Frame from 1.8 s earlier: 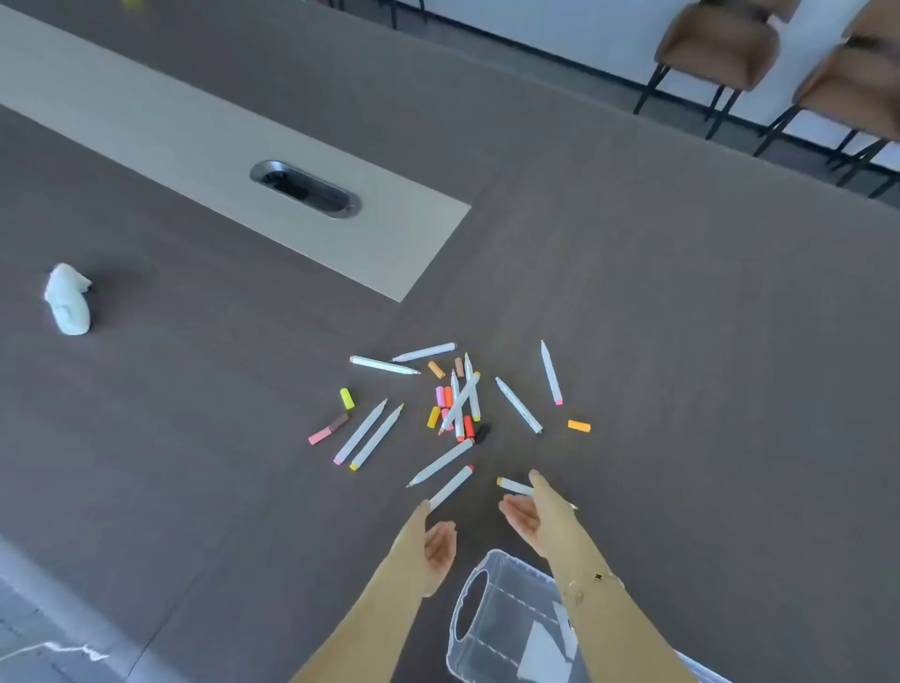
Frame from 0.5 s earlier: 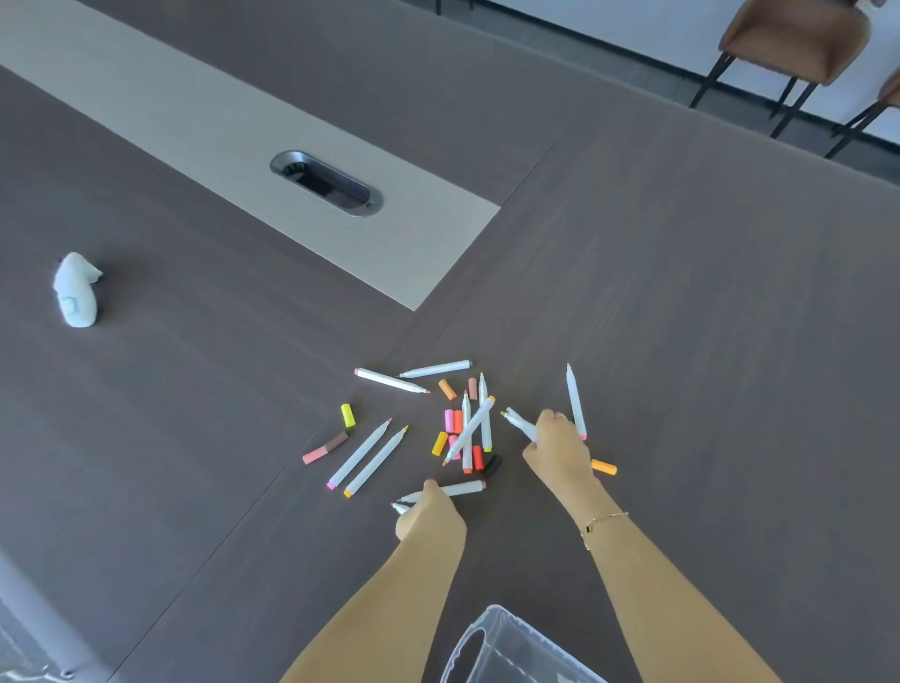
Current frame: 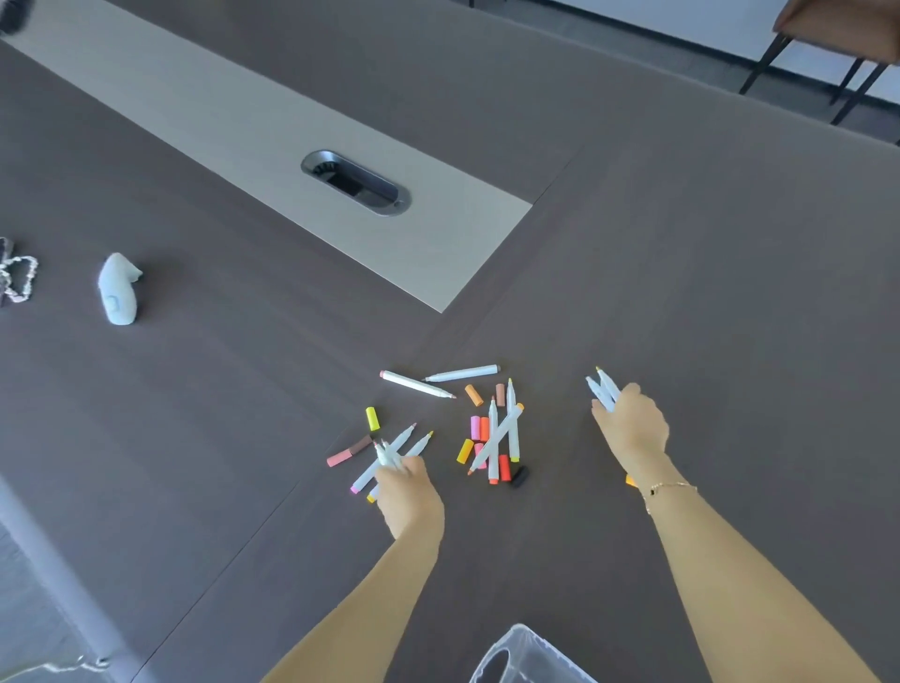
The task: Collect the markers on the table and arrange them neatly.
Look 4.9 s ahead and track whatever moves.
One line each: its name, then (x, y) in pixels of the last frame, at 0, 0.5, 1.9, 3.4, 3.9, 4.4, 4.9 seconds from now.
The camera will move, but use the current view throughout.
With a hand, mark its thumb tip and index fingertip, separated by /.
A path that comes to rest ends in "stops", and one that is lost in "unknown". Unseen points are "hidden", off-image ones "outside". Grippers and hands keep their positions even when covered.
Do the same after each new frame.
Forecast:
bunch of white markers with warm-colored ends: (390, 456) (382, 441) (405, 359) (439, 366) (442, 332) (435, 435) (418, 480)
bunch of white markers with warm-colored ends: (605, 390) (559, 410) (514, 397) (506, 415) (524, 423) (523, 486) (493, 504)
left hand: (404, 466)/(401, 471) (382, 452)/(371, 456) (406, 366)/(391, 366) (459, 363)/(456, 367) (457, 327)/(467, 342) (442, 453)/(450, 443) (422, 490)/(419, 494)
right hand: (603, 406)/(626, 410) (573, 418)/(576, 410) (511, 409)/(526, 405) (492, 423)/(507, 433) (511, 432)/(523, 445) (505, 463)/(506, 472) (480, 487)/(480, 490)

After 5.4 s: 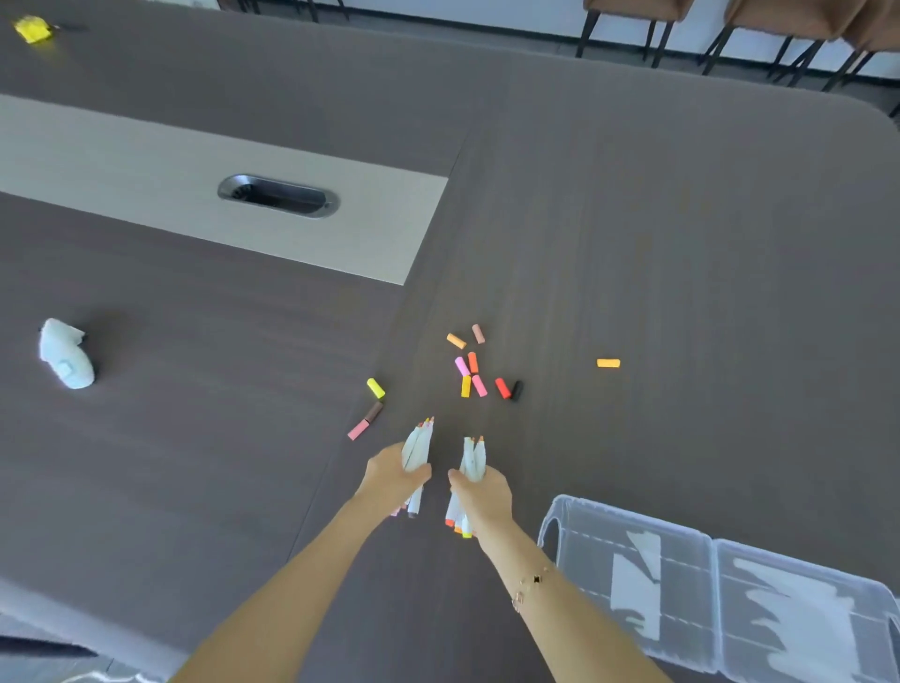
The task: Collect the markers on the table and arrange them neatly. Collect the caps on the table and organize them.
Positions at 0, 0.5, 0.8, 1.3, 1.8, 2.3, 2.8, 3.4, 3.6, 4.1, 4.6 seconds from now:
bunch of white markers with warm-colored ends: (416, 458) (414, 495) (424, 506) (411, 503) (402, 497) (401, 499) (413, 491) (404, 507) stops
bunch of white markers with warm-colored ends: (468, 476) (458, 500) (474, 512) (462, 520) (457, 518) (461, 513) (467, 510) (464, 529) stops
left hand: (424, 468)/(416, 471) (429, 503)/(410, 506) (442, 513)/(409, 516) (430, 504)/(404, 497) (409, 492)/(391, 467) (390, 491)/(388, 454) (422, 553)/(434, 492) (361, 423)/(349, 408) (370, 433)/(355, 422) (344, 434)/(351, 419) (379, 449)/(363, 433)
right hand: (454, 473)/(460, 484) (441, 509)/(450, 510) (448, 516)/(464, 521) (469, 525)/(487, 513) (441, 560)/(446, 509) (433, 566)/(447, 508) (441, 582)/(454, 509) (575, 417)/(567, 397) (600, 386)/(596, 362) (606, 395)/(591, 377) (505, 376)/(520, 392)

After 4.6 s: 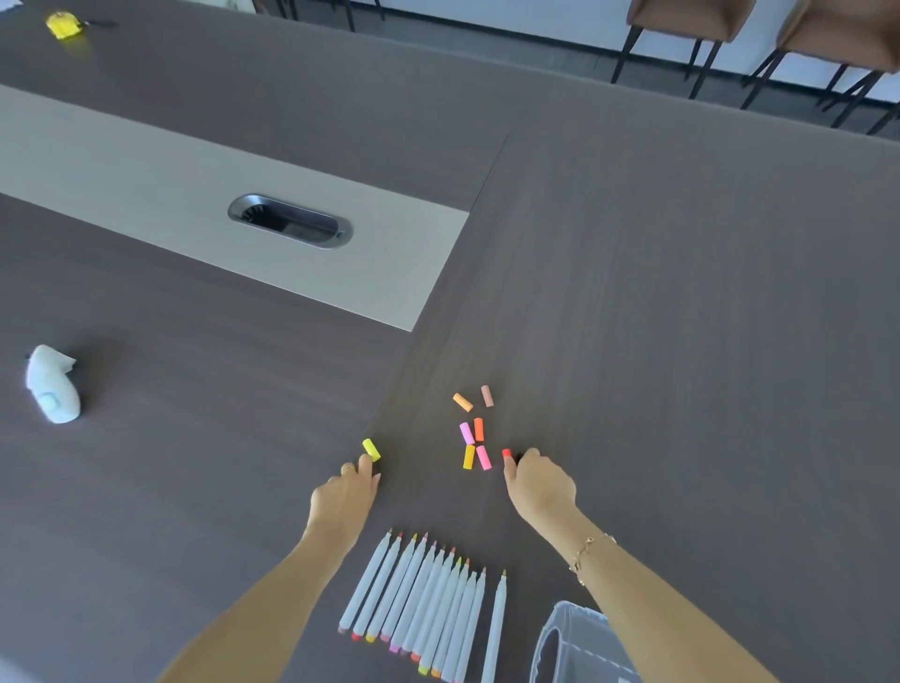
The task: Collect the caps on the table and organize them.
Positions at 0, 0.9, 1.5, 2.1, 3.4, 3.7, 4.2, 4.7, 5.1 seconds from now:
handful of marker caps (yellow, pink, brown): (360, 469) (365, 449) (381, 443) (458, 399) (455, 448) (464, 447) (438, 410) (469, 423) (437, 429)
handful of marker caps (red, orange, black, pink): (517, 459) (518, 453) (527, 438) (530, 416) (512, 455) (505, 461) (504, 456) (498, 467) (494, 458)
left hand: (370, 516)/(353, 499) (359, 435)/(354, 436) (381, 445)/(384, 431) (465, 391)/(453, 381) (468, 451)/(452, 442) (470, 453)/(458, 441) (444, 406)/(428, 429) (473, 432)/(469, 417) (428, 427)/(425, 420)
right hand: (512, 450)/(527, 466) (515, 444)/(529, 458) (528, 435)/(530, 456) (530, 410)/(527, 413) (514, 432)/(514, 431) (498, 437)/(519, 450) (531, 473)/(511, 455) (483, 501)/(501, 477) (497, 478)/(505, 445)

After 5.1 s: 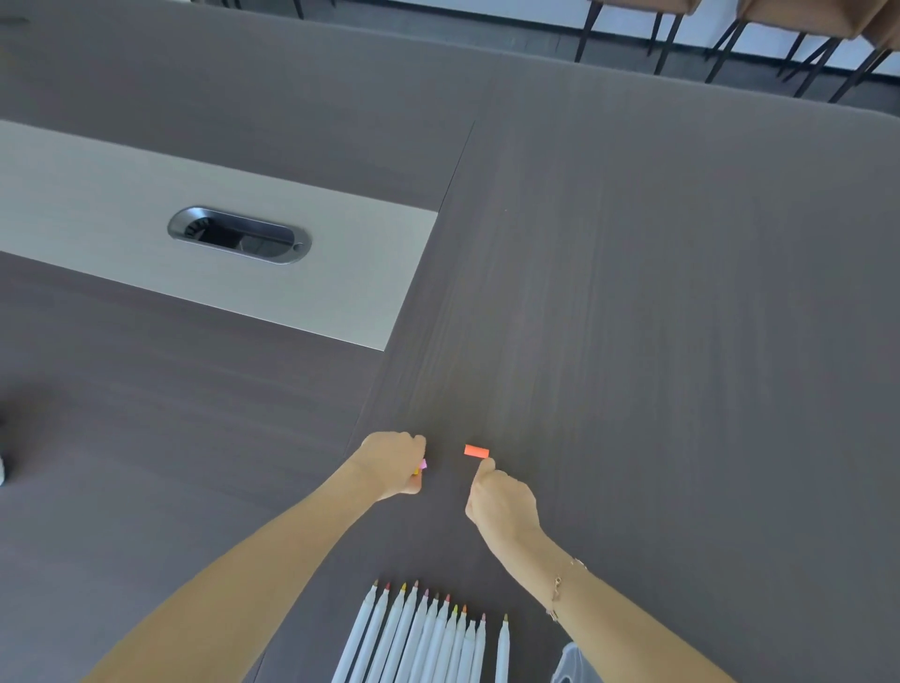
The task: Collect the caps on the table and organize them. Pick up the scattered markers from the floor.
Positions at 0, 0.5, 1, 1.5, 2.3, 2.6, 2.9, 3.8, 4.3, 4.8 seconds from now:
handful of marker caps (yellow, pink, brown): (419, 466) (408, 504) (419, 539) (433, 545) (431, 555) (427, 587) (427, 587) hidden hidden hidden
handful of marker caps (red, orange, black, pink): (485, 480) (474, 458) (487, 507) (466, 514) (481, 521) (486, 527) (486, 527) hidden hidden hidden
left hand: (410, 459)/(406, 450) (408, 511)/(404, 505) (430, 529)/(425, 518) (450, 539)/(454, 509) (456, 560)/(467, 499) (448, 525)/(462, 493) (506, 573)/(524, 588) outside outside outside
right hand: (490, 508)/(496, 469) (478, 506)/(491, 477) (485, 518)/(494, 514) (451, 536)/(462, 520) (452, 554)/(455, 518) (501, 536)/(498, 513) (619, 640)/(600, 630) outside outside outside

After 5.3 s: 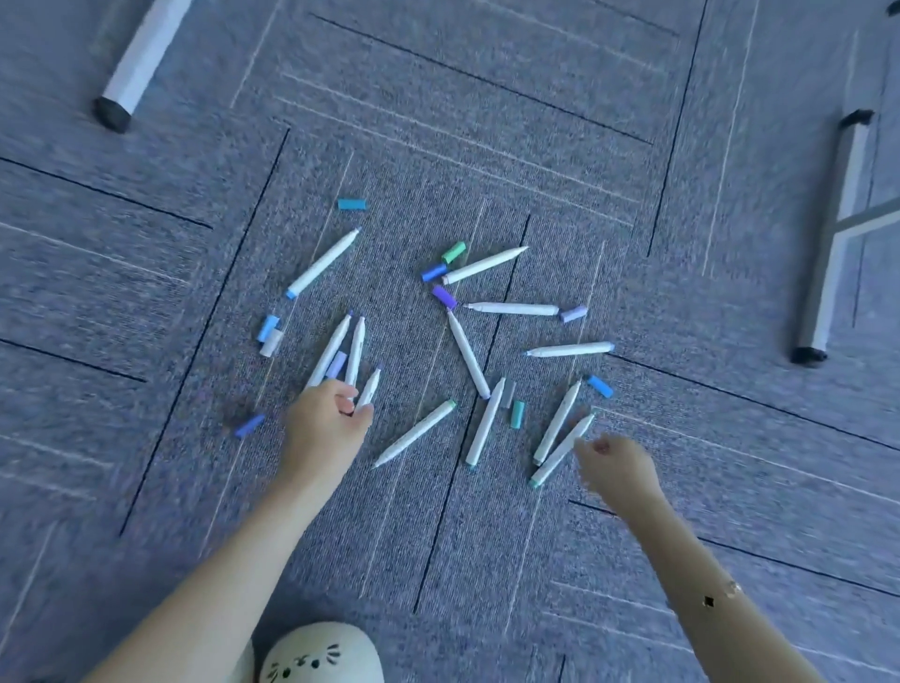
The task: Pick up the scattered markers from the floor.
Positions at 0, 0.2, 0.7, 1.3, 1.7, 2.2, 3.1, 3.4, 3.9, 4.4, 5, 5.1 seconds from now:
bunch of white markers with blue, purple and green ends: (350, 359) (350, 359) (356, 356) (376, 365) (345, 366) (362, 384) (336, 332) (306, 263) (325, 272) (330, 266) (394, 449) (397, 451)
bunch of white markers with teal and lilac ends: (560, 437) (560, 437) (594, 397) (580, 404) (579, 404) (501, 406) (471, 332) (461, 329) (552, 365) (505, 298) (490, 301) (493, 295)
left hand: (368, 401)/(356, 392) (367, 402)/(356, 396) (359, 374)/(347, 373) (365, 376)/(364, 387) (349, 365)/(343, 387) (365, 394)/(347, 402) (347, 351)/(324, 357) (315, 271)/(303, 301) (323, 293)/(297, 277) (329, 286)/(345, 276) (418, 419)/(440, 436) (415, 420)/(441, 440)
right hand: (583, 446)/(593, 473) (567, 440)/(574, 465) (571, 400)/(572, 419) (575, 408)/(586, 411) (555, 398)/(569, 408) (478, 407)/(498, 429) (455, 340)/(481, 343) (455, 342)/(475, 343) (564, 373)/(555, 347) (520, 309)/(517, 293) (500, 314)/(507, 300) (499, 305)/(511, 293)

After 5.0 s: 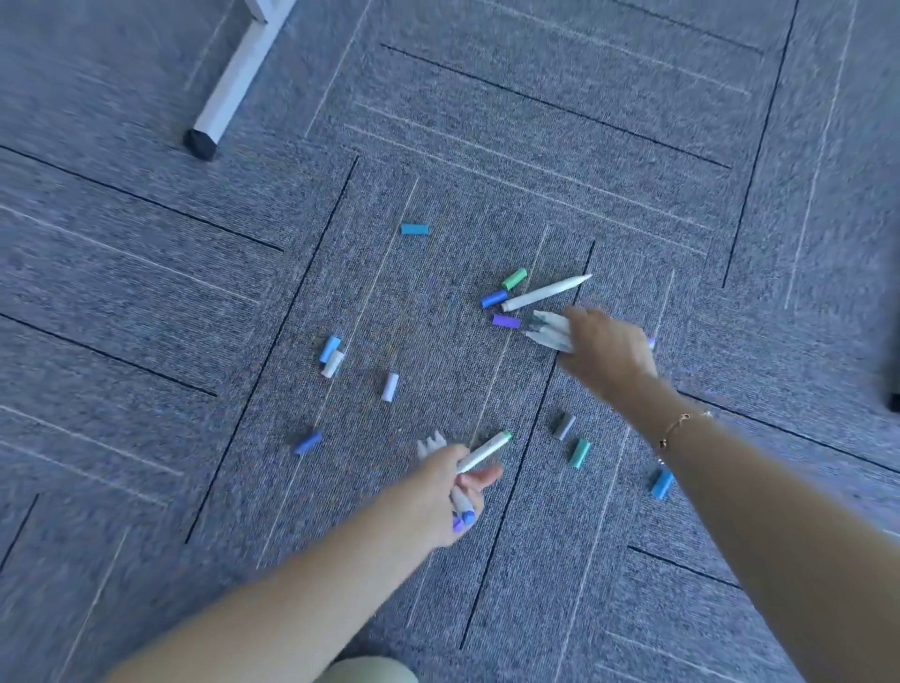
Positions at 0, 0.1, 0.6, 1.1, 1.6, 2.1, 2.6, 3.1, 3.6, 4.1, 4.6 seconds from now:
bunch of white markers with blue, purple and green ends: (447, 479) (450, 480) (458, 418) (372, 303) (313, 296) (291, 317) (280, 326) (330, 334) hidden hidden hidden
bunch of white markers with teal and lilac ends: (551, 331) (555, 325) (574, 309) (575, 287) (586, 276) (560, 296) (554, 298) (588, 320) hidden hidden hidden
left hand: (474, 450)/(498, 471) (470, 451)/(499, 476) (467, 396)/(486, 420) (392, 312)/(395, 317) (339, 291)/(342, 312) (326, 307)/(324, 322) (307, 319)/(311, 339) (361, 347)/(353, 363) unknown
right hand: (560, 344)/(569, 329) (561, 335)/(574, 323) (571, 318)/(591, 307) (542, 286)/(559, 302) (555, 291)/(566, 289) (528, 290)/(539, 300) (524, 306)/(532, 305) (555, 351)/(578, 341) unknown

